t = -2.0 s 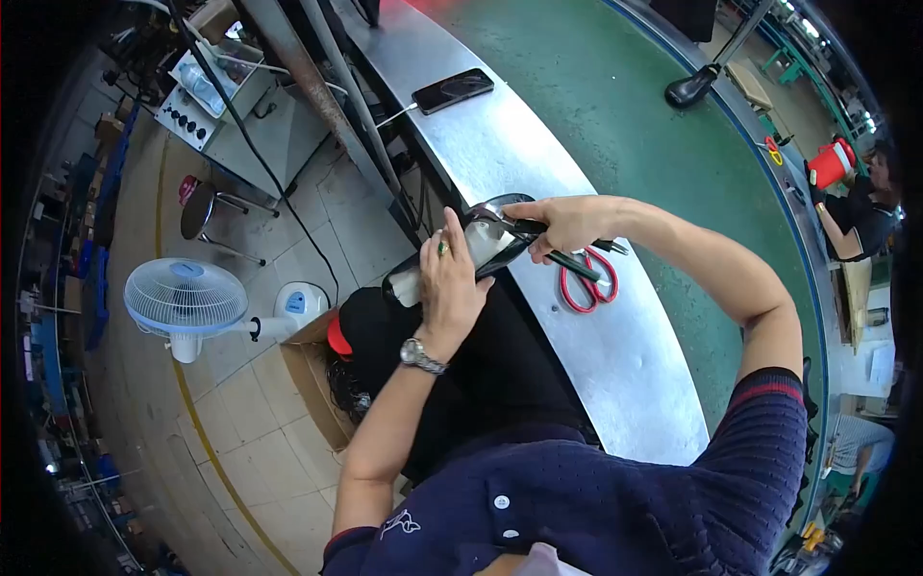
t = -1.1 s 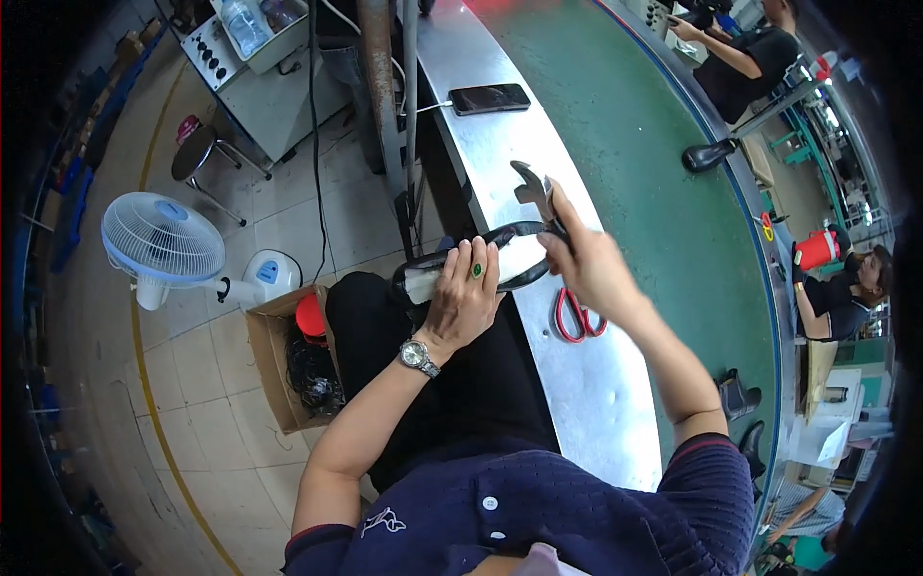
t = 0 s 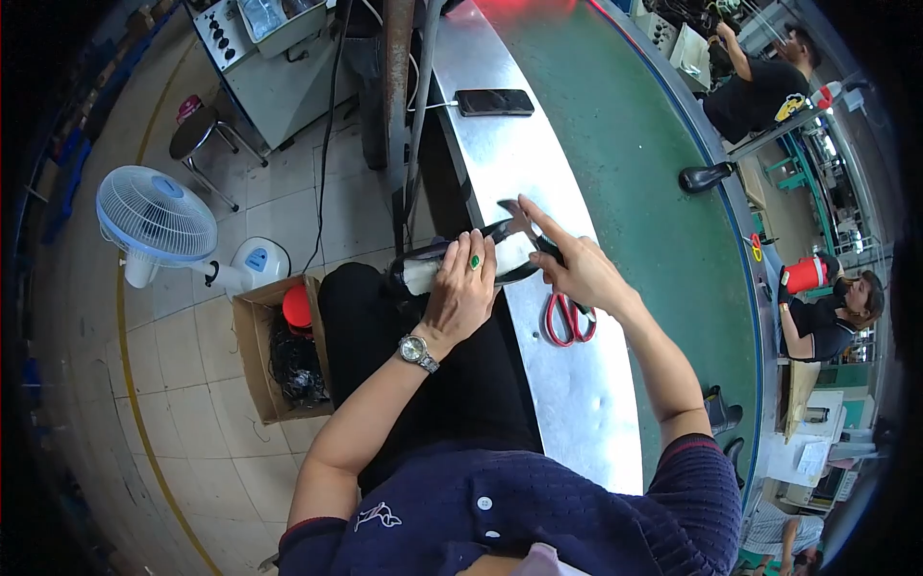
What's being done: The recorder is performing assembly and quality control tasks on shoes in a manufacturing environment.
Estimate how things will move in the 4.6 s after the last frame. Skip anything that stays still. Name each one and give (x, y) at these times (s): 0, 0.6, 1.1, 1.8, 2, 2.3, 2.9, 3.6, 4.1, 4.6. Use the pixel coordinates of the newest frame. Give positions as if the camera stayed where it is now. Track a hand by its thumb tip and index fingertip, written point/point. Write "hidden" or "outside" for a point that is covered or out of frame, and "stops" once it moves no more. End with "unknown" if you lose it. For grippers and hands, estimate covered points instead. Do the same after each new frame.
black leather ankle boot: (498, 259) (493, 253) (487, 255) (481, 255) (479, 253) (467, 260) (456, 261) (462, 273) (411, 342) (413, 349)
green-handled lasting pliers: (537, 242) (521, 247) (520, 247) (492, 252) (490, 253) (482, 253) (464, 248) (503, 214) (435, 328) (439, 333)
left hand: (492, 284)/(490, 239) (491, 282)/(491, 244) (470, 283)/(463, 236) (470, 276)/(467, 255) (472, 274)/(470, 258) (439, 273)/(433, 238) (437, 296)/(412, 240) (437, 300)/(401, 223) (403, 353)/(382, 328) (392, 357)/(382, 370)
right hand: (540, 261)/(528, 197) (533, 264)/(507, 205) (530, 269)/(513, 208) (505, 269)/(482, 209) (498, 271)/(483, 207) (491, 273)/(478, 208) (467, 277)/(458, 208) (517, 231)/(489, 169) (458, 352)/(416, 306) (454, 354)/(429, 295)

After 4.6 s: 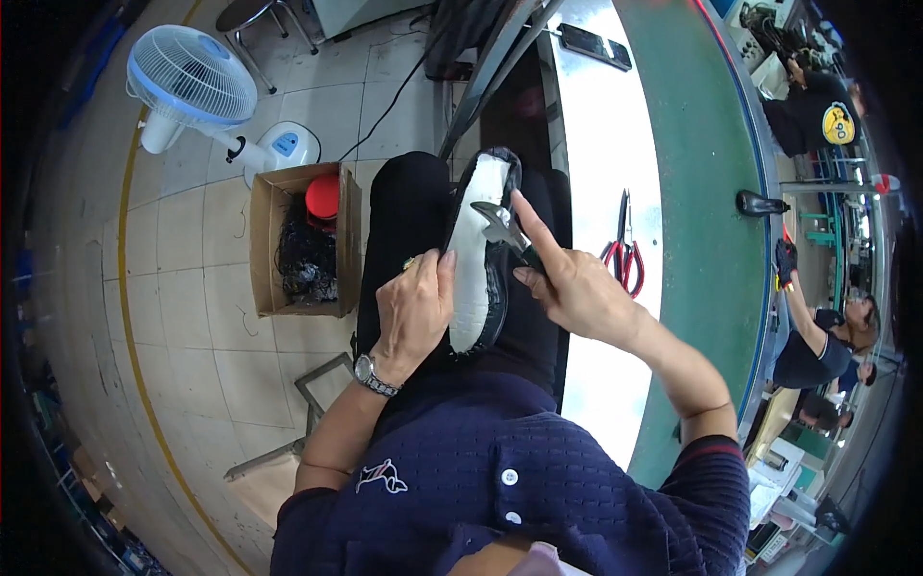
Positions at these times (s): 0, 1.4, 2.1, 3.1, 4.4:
black leather ankle boot: (480, 256) (488, 260) (482, 254) (461, 261) (469, 263)
green-handled lasting pliers: (519, 245) (505, 177) (508, 208) (482, 220) (468, 229)
left hand: (458, 259)/(436, 273) (491, 226)/(493, 203) (481, 230)/(483, 204) (443, 248)/(453, 235) (455, 253)/(472, 254)
right hand: (528, 272)/(519, 201) (516, 202)/(475, 140) (509, 228)/(478, 173) (500, 249)/(468, 194) (488, 250)/(440, 193)

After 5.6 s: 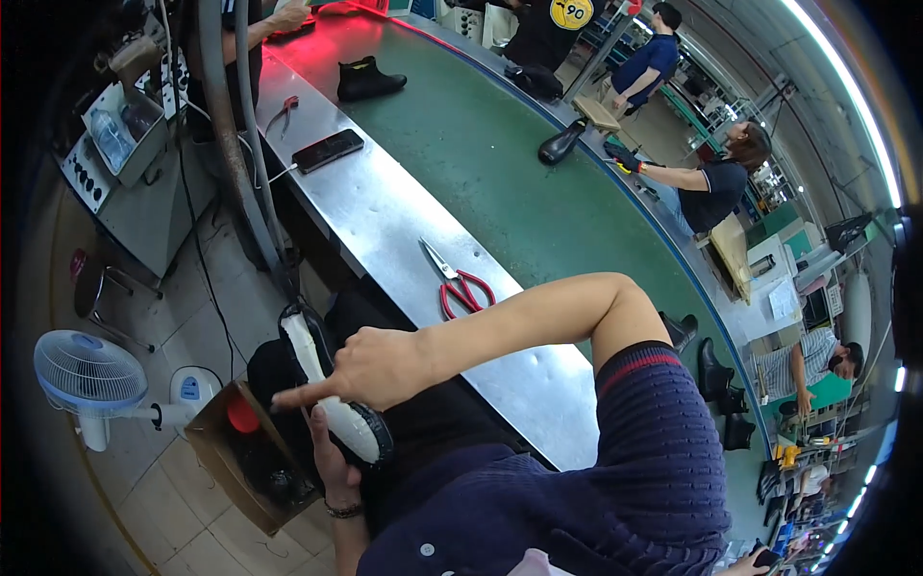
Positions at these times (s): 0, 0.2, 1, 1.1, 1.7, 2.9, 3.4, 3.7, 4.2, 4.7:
black leather ankle boot: (326, 386) (320, 374) (342, 366) (344, 370) (350, 372) (348, 378) (370, 374) (375, 402) (380, 407) (373, 399)
green-handled lasting pliers: (310, 399) (299, 446) (363, 409) (376, 422) (375, 409) (437, 339) (448, 391) (446, 417) stops
left hand: (314, 410)/(320, 386) (342, 417)/(342, 396) (379, 428)/(374, 408) (364, 431)/(336, 384) (394, 438)/(343, 388) (347, 372)/(336, 348) (404, 449)/(326, 356) (372, 371)/(352, 356) (373, 370)/(362, 376) (350, 372)/(352, 371)
right hand: (346, 401)/(277, 389) (341, 416)/(272, 440) (395, 409)/(329, 424) (404, 413)/(339, 442) (411, 402)/(345, 416) (435, 341)/(419, 346) (425, 384)/(433, 405) (420, 409)/(446, 436) (423, 426)/(470, 421) (407, 407)/(454, 429)

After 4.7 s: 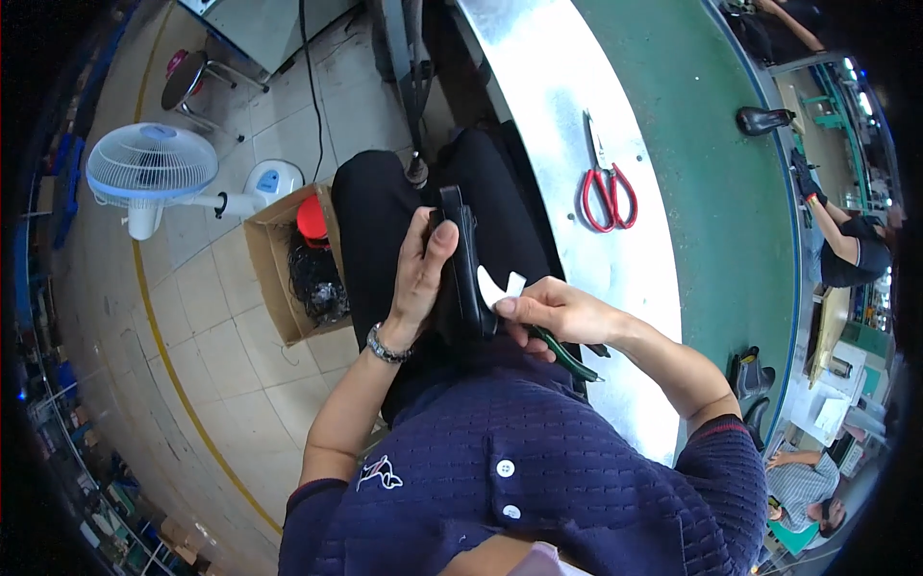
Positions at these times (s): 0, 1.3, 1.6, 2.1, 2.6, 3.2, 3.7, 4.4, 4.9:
black leather ankle boot: (460, 269) (539, 255) (530, 238) (608, 117) (536, 123) (535, 128) (695, 178) (736, 230) (736, 249)
green-handled lasting pliers: (531, 321) (620, 288) stops
left hand: (449, 228)/(451, 226) (435, 184)/(483, 183) (439, 183)/(471, 176) (427, 190)/(486, 138) (449, 247)/(466, 152) (535, 218)/(509, 136) (554, 272)/(562, 198) (529, 291)/(536, 248) (442, 216)/(447, 236)
right hand: (497, 300)/(532, 347) (556, 344)/(526, 270) (523, 315)/(509, 274) (555, 276)/(588, 214) (555, 283)/(505, 223) (575, 196)/(557, 177) (686, 238)/(662, 229) (661, 233)/(690, 230) (466, 224)/(459, 205)

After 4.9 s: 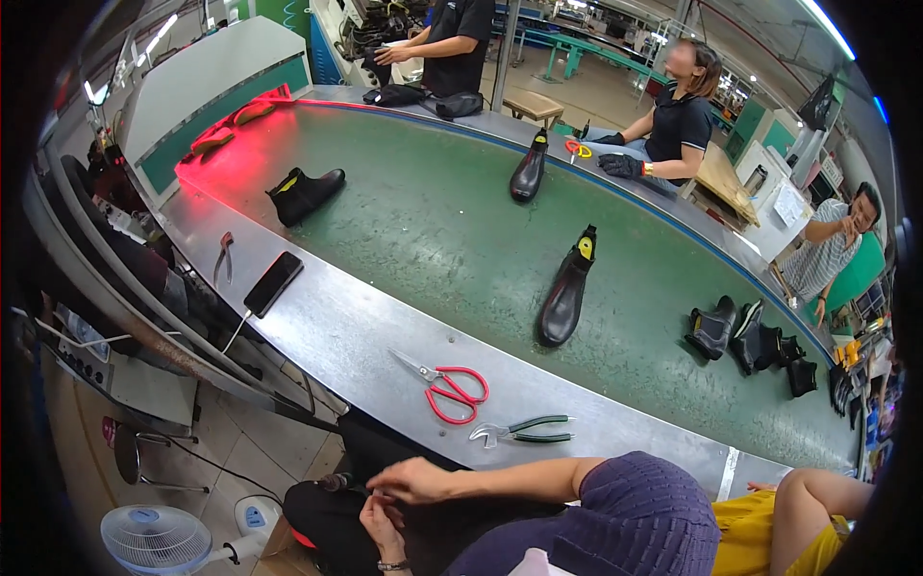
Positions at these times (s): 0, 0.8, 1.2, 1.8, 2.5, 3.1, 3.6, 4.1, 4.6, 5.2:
left hand: (376, 491)/(391, 499) (383, 504)/(373, 497) (378, 501)/(380, 497) (400, 500)/(396, 494) (397, 499)/(393, 491) (393, 499)/(389, 488) (395, 496)/(390, 492) (393, 496)/(387, 490) stops
right hand: (390, 489)/(374, 481) (381, 503)/(375, 496) (386, 508)/(374, 501) (396, 498)/(385, 493) (392, 499)/(383, 492) (390, 495)/(379, 489) stops

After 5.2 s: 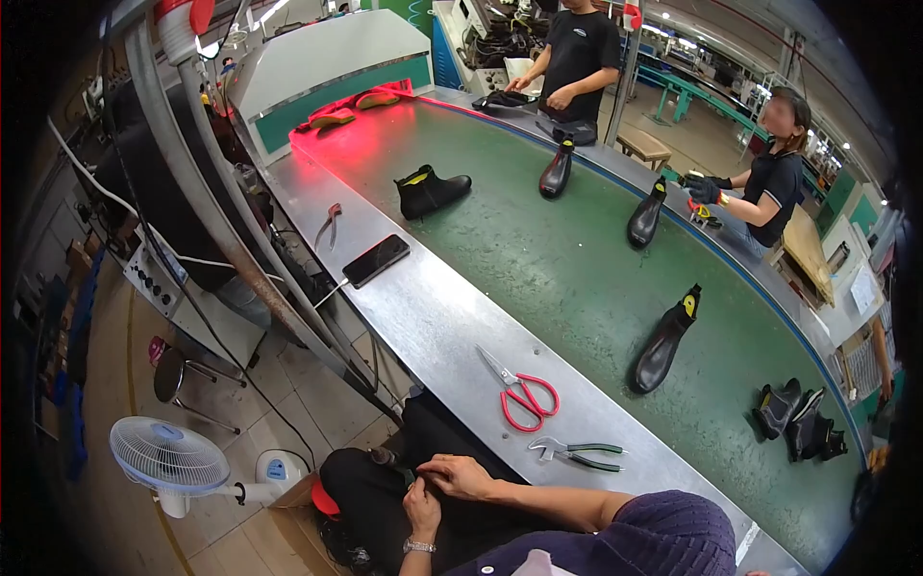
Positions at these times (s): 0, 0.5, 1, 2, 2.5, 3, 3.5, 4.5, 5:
left hand: (430, 483)/(425, 473) (433, 480)/(428, 476) (433, 481)/(427, 472) (431, 478)/(428, 469) (430, 477)/(426, 469) (428, 478)/(425, 467) (430, 482)/(429, 474) (367, 487)/(370, 470) (369, 484)/(376, 470)

